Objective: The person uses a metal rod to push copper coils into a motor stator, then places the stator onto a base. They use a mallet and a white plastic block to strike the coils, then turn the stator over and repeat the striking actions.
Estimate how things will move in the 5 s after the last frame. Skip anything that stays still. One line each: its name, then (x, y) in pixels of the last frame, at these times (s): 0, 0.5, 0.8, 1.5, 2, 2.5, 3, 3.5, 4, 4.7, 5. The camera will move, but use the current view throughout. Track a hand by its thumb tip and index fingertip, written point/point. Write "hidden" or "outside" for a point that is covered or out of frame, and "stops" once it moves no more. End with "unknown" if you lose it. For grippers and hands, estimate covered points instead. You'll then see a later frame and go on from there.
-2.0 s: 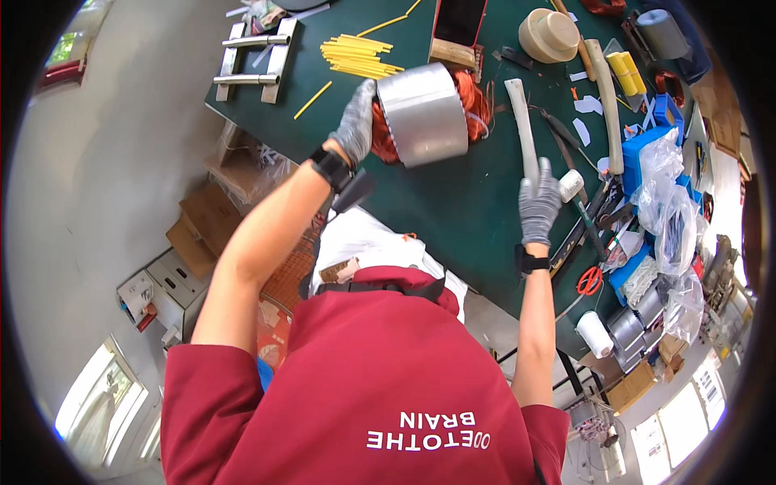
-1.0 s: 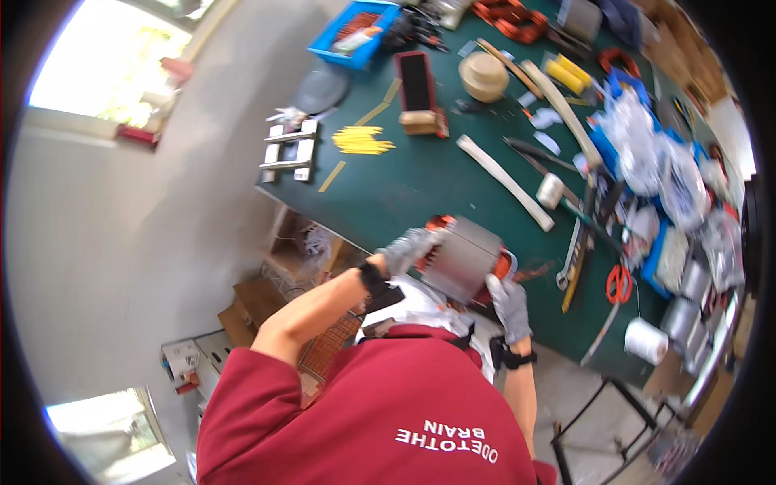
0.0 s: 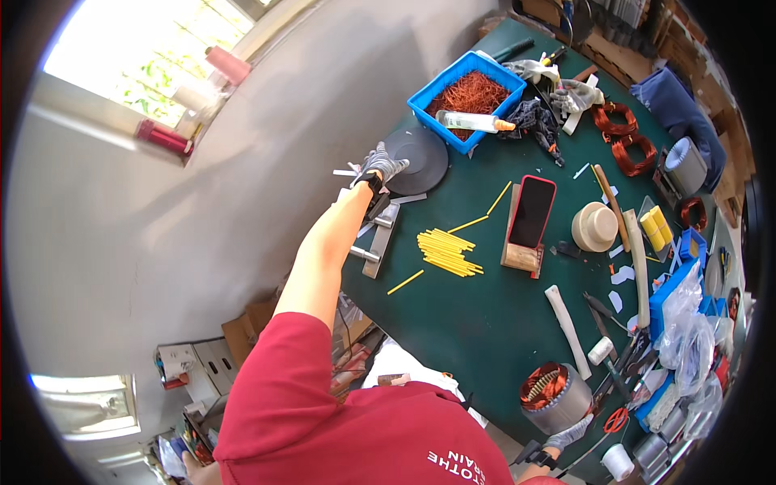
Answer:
steel motor stator with copper coils: (557, 398) (554, 415) (556, 405) (548, 376) (548, 375) (522, 363) (514, 357) (510, 357) (513, 357) (518, 345) (518, 342)
dark round turntable base: (415, 160) (417, 162) (414, 158) (496, 333) (508, 344) (509, 334) (492, 346) stops
wooden phone stand: (521, 257) (521, 257) (521, 257) (521, 257) (521, 257) (521, 257) (521, 257) (497, 246) (489, 231) (499, 245) (499, 245)
left hand: (403, 165)/(379, 146) (406, 161)/(379, 148) (392, 147)/(396, 148) (460, 320)/(451, 289) (486, 337)/(483, 295) (482, 340)/(485, 301) (507, 271)/(523, 256) (526, 223)/(523, 175) (543, 219)/(525, 173) (528, 338)/(542, 337) (497, 334)/(508, 336)
right hand: (592, 412)/(585, 404) (587, 435)/(584, 428) (592, 422)/(589, 414) (584, 401)/(583, 389) (578, 396)/(574, 387) (494, 350)/(516, 353) (506, 346)/(516, 352) (510, 360)/(513, 356) (513, 362)/(515, 358) (537, 345)/(562, 326) (539, 333)/(548, 316)

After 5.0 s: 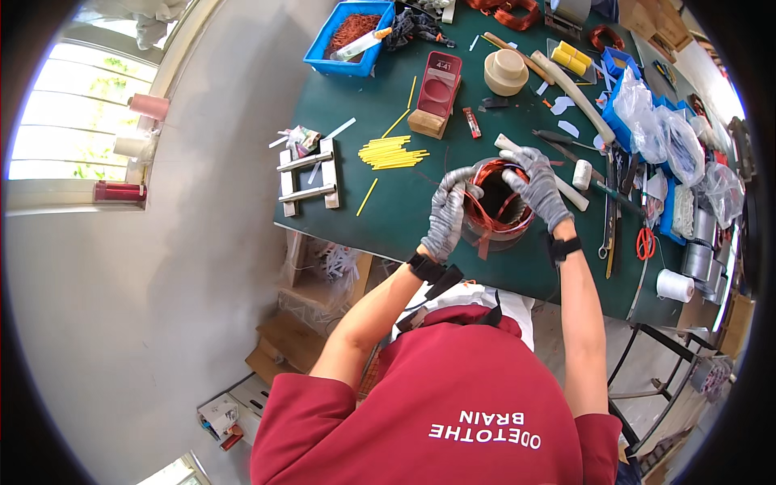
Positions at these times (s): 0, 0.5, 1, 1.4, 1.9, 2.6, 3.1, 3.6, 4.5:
steel motor stator with copper coils: (497, 201) (497, 201) (502, 202) (504, 193) (509, 209) (506, 221) (503, 209) (496, 191) (501, 196)
white mallet with green handle: (603, 188) (603, 188) (603, 188) (603, 188) (603, 188) (602, 191) (598, 185) (587, 213) (594, 206)
left hand: (464, 186)/(476, 184) (438, 154)/(455, 150) (310, 226)/(312, 214) (521, 228)/(515, 224) (519, 198)/(526, 179) (492, 207)/(486, 171) (496, 187)/(496, 159) (513, 238)/(513, 220) (534, 253)/(519, 223)
right hand: (507, 175)/(505, 157) (549, 175)/(532, 178) (609, 283)/(585, 287) (523, 177)/(522, 162) (520, 223)/(545, 204) (614, 226)/(618, 210) (610, 209)/(614, 200) (606, 234)/(607, 221) (605, 240)/(608, 228)

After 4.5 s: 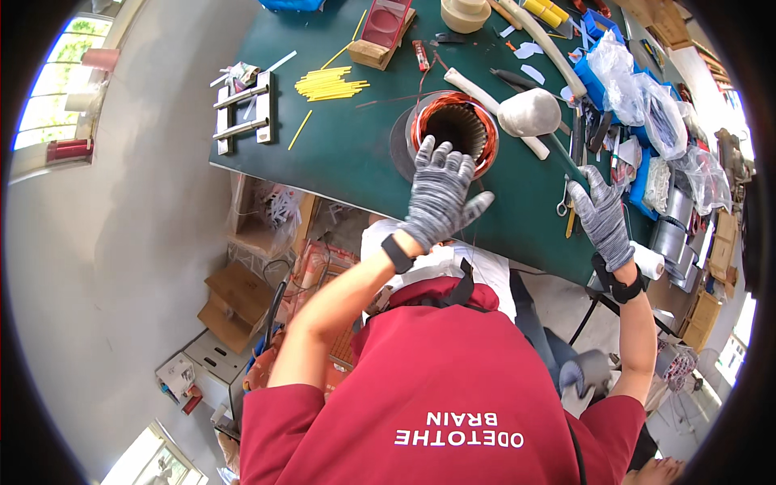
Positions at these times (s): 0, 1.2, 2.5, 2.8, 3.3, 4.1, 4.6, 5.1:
steel motor stator with copper coils: (453, 136) (462, 149) (467, 148) (469, 146) (468, 150) (457, 155) (444, 148) (436, 144)
white mallet with green handle: (558, 145) (494, 119) (494, 119) (494, 119) (494, 119) (494, 119) (497, 160) (498, 156)
left hand: (483, 195)/(467, 159) (446, 168)/(443, 161) (459, 176)/(461, 154) (458, 172)/(459, 161) (461, 174)/(463, 158) (448, 183)/(450, 175) (452, 204)/(461, 164) (412, 172)/(419, 145)
right hand: (570, 188)/(574, 176) (503, 143)/(490, 143) (472, 149)/(483, 138) (482, 151)/(493, 150) (477, 149)/(492, 144) (434, 235)/(432, 230) (503, 220)/(497, 215) (505, 210)/(516, 187)

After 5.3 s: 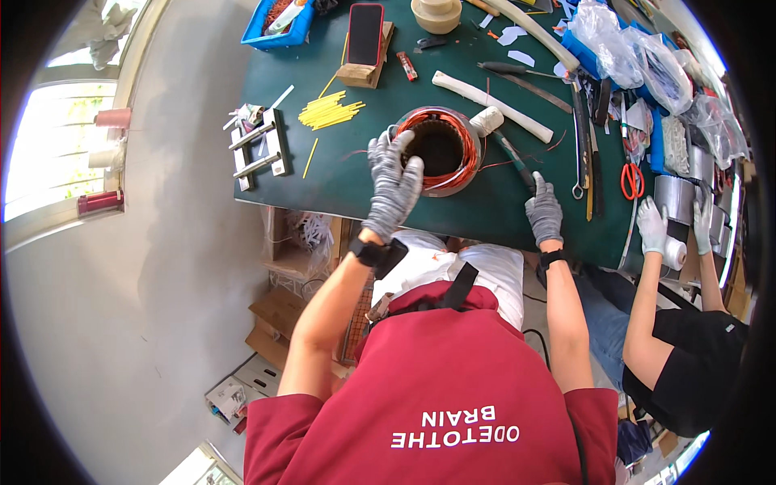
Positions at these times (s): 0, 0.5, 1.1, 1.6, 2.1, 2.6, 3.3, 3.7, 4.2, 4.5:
steel motor stator with copper coils: (436, 150) (438, 151) (442, 145) (436, 138) (443, 136) (451, 137) (449, 141) (451, 144) (446, 151) (428, 151)
white mallet with green handle: (506, 147) (494, 129) (494, 129) (512, 144) (509, 72) (493, 156) (535, 46) (553, 71) (494, 175) (532, 38)
left hand: (413, 165)/(415, 141) (407, 151)/(425, 129) (441, 149)/(447, 141) (436, 187)/(442, 159) (456, 185)/(461, 160) (451, 185)/(471, 173) (472, 192)/(474, 164) (461, 186)/(473, 174) (425, 188)/(443, 185) (474, 199)/(476, 167)
right hand: (531, 201)/(537, 173) (486, 165)/(505, 130) (469, 250)/(473, 235) (542, 181)/(545, 158) (588, 160)/(586, 133) (560, 213)/(566, 202) (604, 144)/(605, 101) (610, 170)/(612, 152) (561, 224)/(572, 215) (623, 127)/(621, 98)

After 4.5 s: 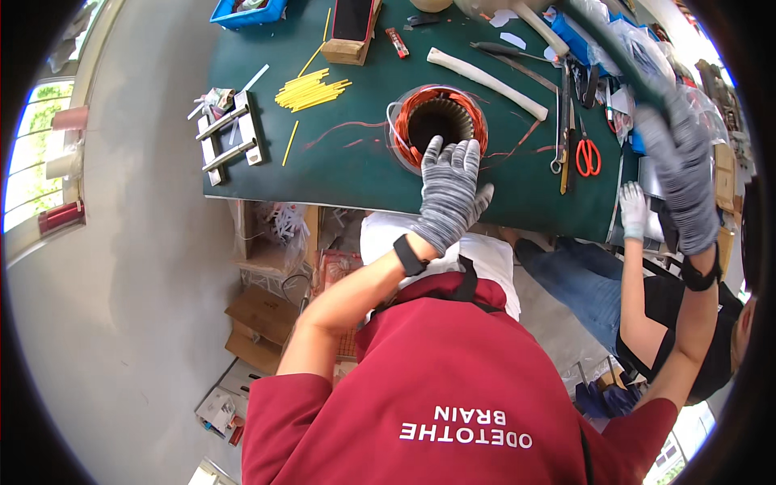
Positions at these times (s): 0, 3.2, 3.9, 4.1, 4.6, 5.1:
steel motor stator with copper coils: (439, 130) (466, 128) (447, 131) (448, 125) (448, 128) (433, 127)
white mallet with green handle: (588, 34) (544, 35) (457, 80) (463, 100) (472, 133) (471, 50)
left hand: (486, 181)/(490, 147) (427, 126)/(428, 122) (429, 136)/(428, 135) (416, 131)/(417, 132) (434, 116)/(436, 116) (413, 132)/(412, 128)
right hand: (656, 127)/(654, 101) (599, 173)/(581, 154) (556, 212)/(547, 185) (555, 193)/(550, 173) (583, 189)/(574, 169) (563, 182)/(549, 171)

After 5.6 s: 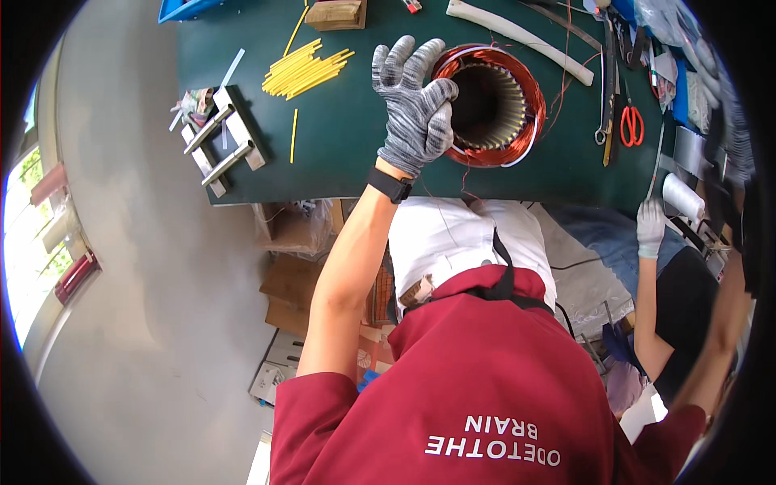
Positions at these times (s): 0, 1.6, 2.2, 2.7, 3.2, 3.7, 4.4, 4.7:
steel motor stator with copper coils: (486, 105) (471, 107) (465, 118) (474, 118) (460, 112) (463, 118) (475, 117) (477, 114)
white mallet with green handle: hidden hidden (525, 145) (598, 78) (535, 130) (532, 110) (537, 147) hidden
left hand: (451, 107)/(453, 95) (453, 111)/(453, 107) (433, 108)/(433, 98) (443, 134)/(444, 115) (482, 171)/(465, 146) (475, 185)/(459, 163) (448, 131)/(445, 116) (440, 139)/(436, 124)

